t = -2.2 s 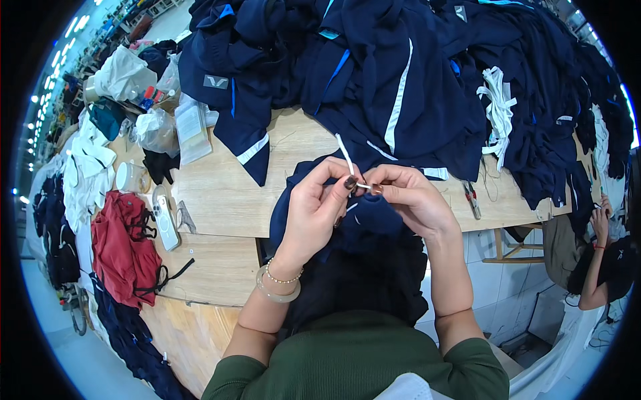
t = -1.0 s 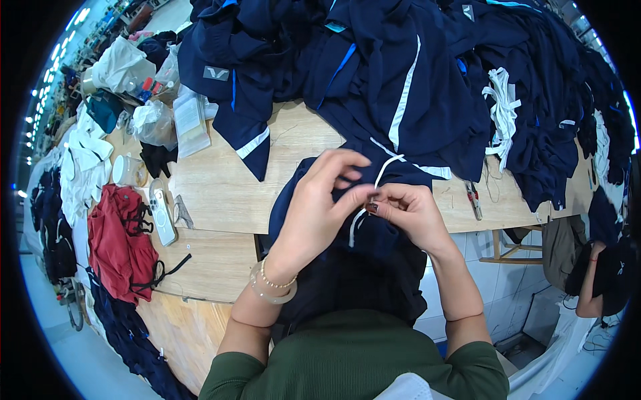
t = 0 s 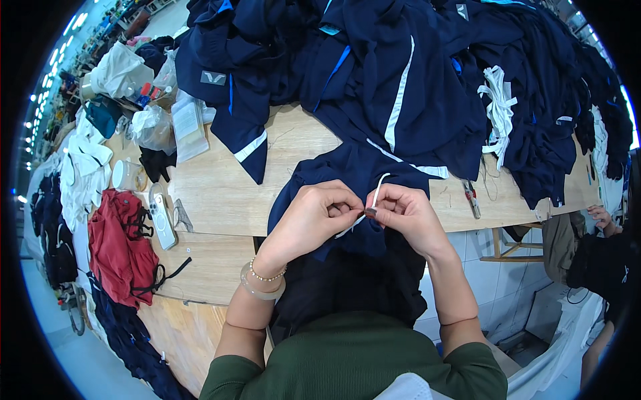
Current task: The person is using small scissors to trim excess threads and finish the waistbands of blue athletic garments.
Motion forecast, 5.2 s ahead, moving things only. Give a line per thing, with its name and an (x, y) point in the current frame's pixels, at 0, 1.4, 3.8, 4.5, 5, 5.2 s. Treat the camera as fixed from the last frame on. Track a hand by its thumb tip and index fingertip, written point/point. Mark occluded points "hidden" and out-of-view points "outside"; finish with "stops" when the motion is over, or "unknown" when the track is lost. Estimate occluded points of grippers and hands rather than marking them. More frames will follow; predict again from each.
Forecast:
navy shorts with white stripe: (387, 84) (387, 84) (387, 84) (381, 64) (356, 73) (307, 167)
red-handled thread snips: (472, 199) (472, 199) (472, 199) (474, 197) (502, 211) (470, 173)
left hand: (359, 215)/(360, 211) (346, 217)/(349, 216) (112, 313)/(109, 322) (346, 28)/(325, 15) (216, 121)/(223, 107) (230, 200)/(214, 172)
right hand: (370, 210)/(370, 210) (394, 157)/(387, 163) (438, 172)/(438, 172) (469, 202)/(476, 202) (489, 208)/(489, 207) (455, 170)/(457, 165)

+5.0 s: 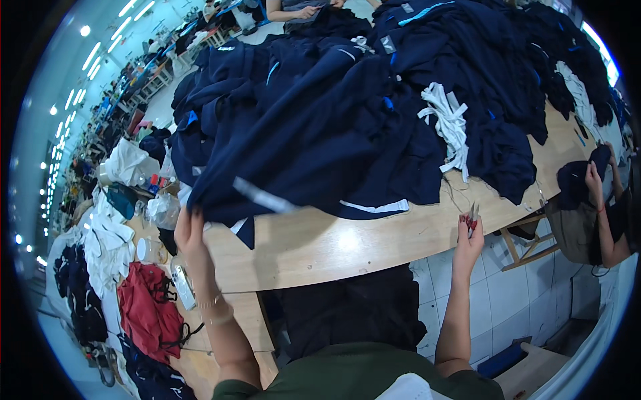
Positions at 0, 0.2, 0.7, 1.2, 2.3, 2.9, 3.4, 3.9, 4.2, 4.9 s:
navy shorts with white stripe: (285, 150) (290, 229) (284, 264) (303, 237) (320, 250) (321, 244) (322, 246) (323, 246) (324, 246) (328, 194)
red-handled thread snips: (471, 220) (414, 198) (266, 249) hidden (301, 167) (304, 217) (293, 219) (294, 219) (295, 219) (340, 188)
left hand: (202, 207)/(205, 196) (232, 266)/(217, 244) (258, 235)/(247, 219) (264, 217)/(264, 213) (305, 231)/(306, 218) (300, 220)/(300, 209) (301, 222)/(302, 211) (301, 222)/(302, 211) (303, 222)/(304, 211) (356, 131)/(293, 134)
right hand: (462, 221)/(462, 220) (410, 199)/(411, 194) (284, 241)/(275, 228) (338, 175)/(360, 170) (315, 167)/(322, 166) (336, 218)/(343, 205) (326, 221)/(333, 207) (327, 221)/(334, 208) (328, 219)/(336, 206) (305, 266)/(301, 252)

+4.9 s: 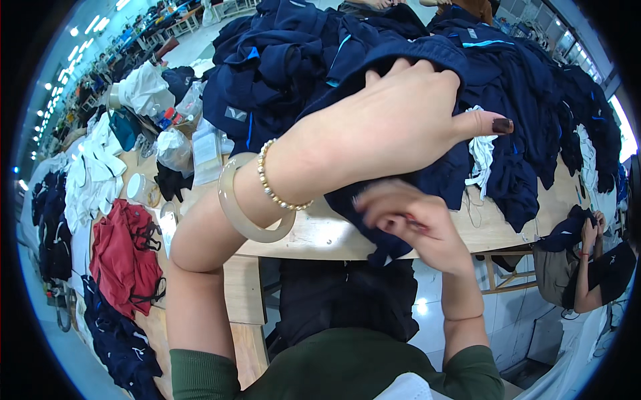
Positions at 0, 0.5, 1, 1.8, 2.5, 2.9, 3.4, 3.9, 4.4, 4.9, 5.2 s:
navy shorts with white stripe: (401, 170) (386, 165) (353, 234) (362, 220) (360, 221) (360, 222) (359, 223) (354, 247) (349, 244) (357, 237) (350, 238)
red-handled thread snips: (458, 167) (499, 152) (418, 151) (409, 172) (400, 193) (389, 193) (390, 195) (393, 187) (368, 212) (443, 165) (381, 202)
left hand: (485, 125)/(417, 103) (278, 159)/(259, 136) (281, 212)/(273, 219) (361, 199)/(363, 192) (350, 191)/(359, 189) (348, 190)/(360, 188) (355, 194)/(364, 190) (344, 231)/(346, 222) (348, 221)/(349, 214) (347, 214)/(351, 189) (348, 210)/(349, 174)
right hand: (379, 233)/(372, 218) (495, 172)/(495, 174) (396, 154)/(396, 163) (398, 140)/(395, 143) (392, 201)/(402, 186) (381, 202)/(393, 188) (385, 202)/(395, 189) (376, 190)/(380, 197) (362, 207)/(361, 200) (436, 174)/(437, 165) (380, 209)/(378, 185)

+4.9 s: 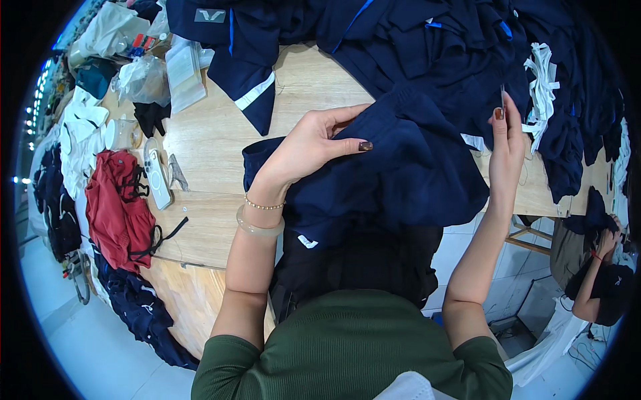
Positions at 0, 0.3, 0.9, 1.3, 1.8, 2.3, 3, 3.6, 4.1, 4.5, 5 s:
red-handled thread snips: (503, 103) (421, 139) (414, 139) (419, 134) (431, 138) (423, 141) stops
left hand: (369, 149)/(376, 111) (372, 146)/(375, 91) (373, 148)/(376, 86) (374, 146)/(384, 105) (373, 146)/(380, 102) (375, 146)/(378, 96) (378, 137)/(375, 87) (376, 136)/(373, 85) (380, 137)/(376, 87) (380, 137)/(375, 87) (376, 131)/(374, 84)
right hand: (493, 112)/(494, 99) (418, 149)/(419, 114) (411, 150)/(411, 114) (407, 149)/(408, 115) (421, 146)/(439, 131) (411, 150)/(430, 137) (407, 147)/(427, 138) (411, 149)/(431, 142) (409, 145)/(428, 139) (413, 142)/(426, 137) (414, 148)/(429, 135)

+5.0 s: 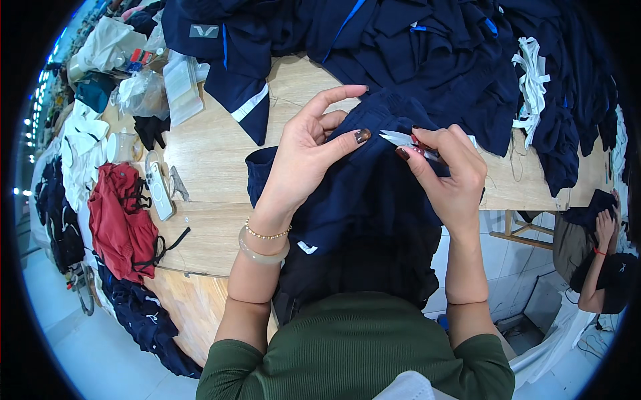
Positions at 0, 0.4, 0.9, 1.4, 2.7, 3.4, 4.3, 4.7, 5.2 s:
red-handled thread snips: (411, 143) (410, 143) (405, 146) (401, 114) (376, 117) (395, 105) (403, 114) (384, 123) (374, 119)
left hand: (366, 136)/(362, 90) (361, 133)/(361, 92) (363, 137)/(366, 97) (344, 139)/(345, 124) (348, 138)/(345, 132) (347, 129)/(347, 125) (357, 123)/(355, 120) (351, 114)/(339, 95) (352, 114)/(338, 97)
right hand: (404, 150)/(418, 137) (405, 152)/(418, 137) (401, 150)/(412, 140) (391, 119)/(386, 119) (374, 125)/(379, 112) (391, 113)/(395, 101) (402, 118)/(402, 112) (388, 124)/(398, 119) (377, 125)/(387, 118)

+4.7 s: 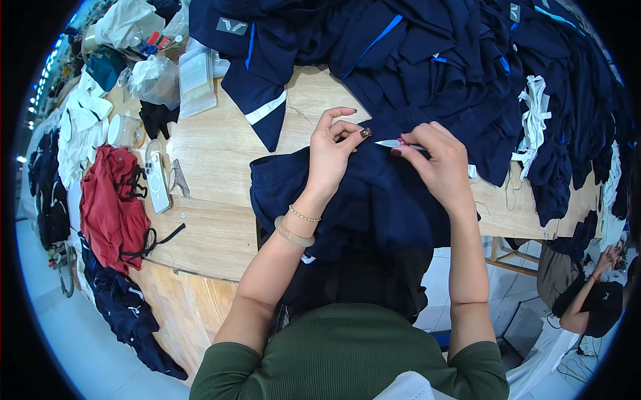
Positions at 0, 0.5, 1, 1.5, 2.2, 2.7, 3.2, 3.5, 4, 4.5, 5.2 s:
red-handled thread snips: (398, 145) (388, 141) (386, 138) (415, 120) (404, 130) (404, 132) (411, 134) (409, 133) (404, 134) (422, 113) (404, 120)
left hand: (366, 132)/(356, 112) (367, 132)/(355, 114) (366, 132)/(353, 113) (355, 123)/(356, 107) (307, 92)/(308, 83) (353, 112)/(354, 114) (365, 112)/(366, 116) (367, 112)/(368, 115) (368, 112)/(369, 114) (379, 141)/(380, 119) (374, 130)/(379, 125)
right hand: (401, 147)/(412, 143) (390, 146)/(400, 141) (389, 144)/(398, 136) (415, 126)/(419, 122) (405, 133)/(401, 132) (405, 135)/(400, 134) (408, 143)/(419, 132) (405, 144)/(416, 131) (400, 142)/(411, 131) (421, 122)/(425, 114) (392, 131)/(394, 130)

